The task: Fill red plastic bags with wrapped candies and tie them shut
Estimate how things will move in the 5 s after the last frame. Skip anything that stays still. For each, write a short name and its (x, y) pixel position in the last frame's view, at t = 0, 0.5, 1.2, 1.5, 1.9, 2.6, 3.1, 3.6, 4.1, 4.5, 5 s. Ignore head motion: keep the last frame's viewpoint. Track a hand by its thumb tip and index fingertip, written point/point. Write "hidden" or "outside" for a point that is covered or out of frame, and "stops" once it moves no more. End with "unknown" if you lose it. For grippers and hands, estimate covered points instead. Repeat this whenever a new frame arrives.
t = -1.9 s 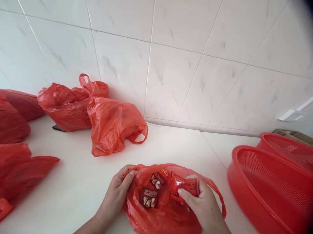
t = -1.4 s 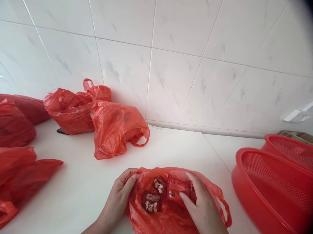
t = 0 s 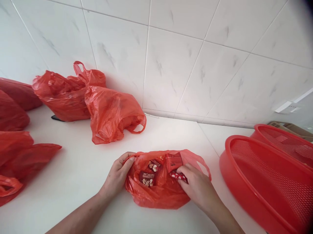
red plastic bag with candies: (160, 183) (159, 184) (155, 182) (160, 183) (160, 184) (160, 184) (158, 183) (153, 185) (156, 184) (162, 186) (173, 186)
pink polka-dot candy: (179, 176) (170, 173) (173, 174) (174, 174) (174, 174) (174, 174) (174, 174) (174, 174) (174, 174) (174, 174) hidden
dark red candy with white label: (147, 179) (147, 179) (159, 182) (177, 166) (182, 171) (175, 172) (169, 181) (168, 184) (167, 186) (167, 186) hidden
left hand: (136, 156)/(142, 155) (137, 157)/(142, 156) (137, 157)/(143, 160) (137, 157)/(143, 159) (137, 158)/(143, 159) (137, 157)/(143, 159) (137, 157)/(143, 159) (138, 158)/(143, 160) (137, 158)/(142, 160) (139, 164)/(137, 153) (116, 133)/(113, 116)
right hand: (183, 178)/(177, 178) (178, 173)/(171, 175) (163, 186)/(160, 178) (175, 171)/(171, 164) (177, 173)/(172, 164) (170, 173)/(171, 164) (163, 185)/(162, 174) (160, 176)/(153, 166) (170, 170)/(171, 162) (197, 166)/(211, 153) (266, 148)/(252, 147)

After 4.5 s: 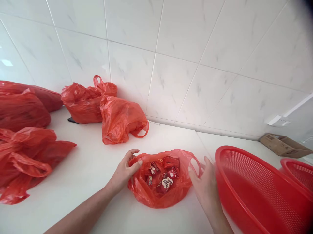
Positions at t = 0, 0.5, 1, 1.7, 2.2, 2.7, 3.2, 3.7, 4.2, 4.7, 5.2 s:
red plastic bag with candies: (161, 181) (171, 176) (169, 177) outside (183, 197) (168, 183) (167, 173) (160, 176) (161, 181) (160, 180) (161, 183)
left hand: (143, 160)/(141, 152) (131, 131)/(128, 119) (131, 125)/(128, 106) (191, 157)/(214, 145) (181, 181)/(182, 169) (160, 155)/(167, 157) (149, 147)/(152, 152) (154, 150)/(150, 161) (161, 159)/(155, 143) (152, 149)/(157, 152) (156, 159)/(152, 161)
right hand: (192, 167)/(205, 156) (235, 146)/(229, 146) (244, 144)/(240, 143) (166, 171)/(166, 177) (192, 146)/(179, 149) (175, 154)/(172, 151) (183, 140)/(175, 143) (165, 143)/(156, 144) (157, 150)/(157, 159) (155, 159)/(153, 152) (162, 156)/(156, 153)

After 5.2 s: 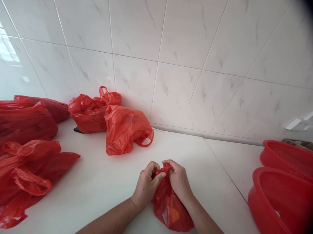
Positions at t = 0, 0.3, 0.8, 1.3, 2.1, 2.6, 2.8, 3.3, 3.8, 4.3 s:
red plastic bag with candies: (170, 204) (172, 205) (179, 204) (184, 197) (169, 199) (82, 149) (82, 150) (68, 150) stops
left hand: (162, 173)/(158, 175) (162, 176)/(161, 176) (173, 188)/(171, 193) outside (148, 194)/(161, 190) (73, 154)/(81, 141) (82, 165)/(90, 152) (78, 164)/(78, 157) (139, 171)/(142, 162) (123, 146)/(111, 134)
right hand: (168, 169)/(162, 165) (169, 170)/(162, 163) (177, 160)/(178, 157) (196, 153)/(188, 154) (202, 154)/(199, 167) (191, 156)/(194, 165) (190, 157)/(193, 165) (186, 156)/(188, 165) (176, 179)/(176, 183) (135, 161)/(137, 155)

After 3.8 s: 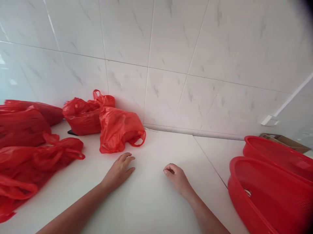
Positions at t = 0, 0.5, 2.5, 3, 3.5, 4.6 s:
thin red plastic bag: (120, 129) (120, 128) hidden hidden (171, 158) (161, 165)
stuffed red plastic bundle: hidden hidden (139, 129) (140, 128) (143, 126) (130, 127)
left hand: (132, 166)/(136, 158) (117, 145)/(105, 134) (128, 142)/(129, 133) (145, 150)/(145, 139) (146, 144)/(157, 138) (149, 149)/(150, 142)
right hand: (165, 170)/(165, 174) (128, 157)/(130, 152) unknown

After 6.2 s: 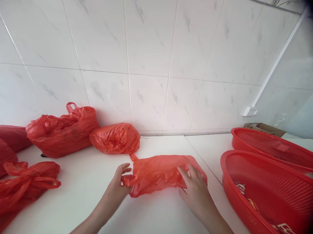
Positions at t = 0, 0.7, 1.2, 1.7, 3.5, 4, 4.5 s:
thin red plastic bag: (164, 174) (161, 175) (164, 188) (160, 193) (154, 198) (155, 200) (156, 211)
left hand: (133, 180)/(131, 165) (132, 177)/(135, 180) (125, 172)/(125, 171) (140, 191)/(154, 181) (132, 180)/(131, 170) (133, 183)/(133, 171) (132, 182)/(133, 172)
right hand: (182, 185)/(178, 170) (181, 184)/(178, 182) unknown

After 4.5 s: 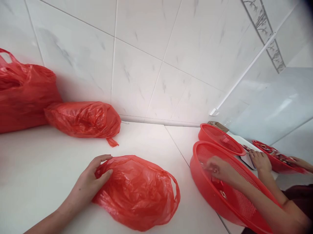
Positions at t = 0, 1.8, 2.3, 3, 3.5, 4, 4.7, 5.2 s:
thin red plastic bag: (137, 192) (143, 195) (143, 195) (143, 196) (141, 198) (139, 198) (146, 156) (139, 150)
handful of red and white candies: hidden hidden hidden (190, 155) (136, 187) (136, 187) hidden hidden
left hand: (112, 167)/(112, 158) (114, 169)/(116, 160) (115, 169)/(116, 160) (114, 170)/(116, 161) (113, 171)/(116, 161) (109, 172)/(112, 161) (107, 129)/(102, 107) (127, 163)/(111, 139)

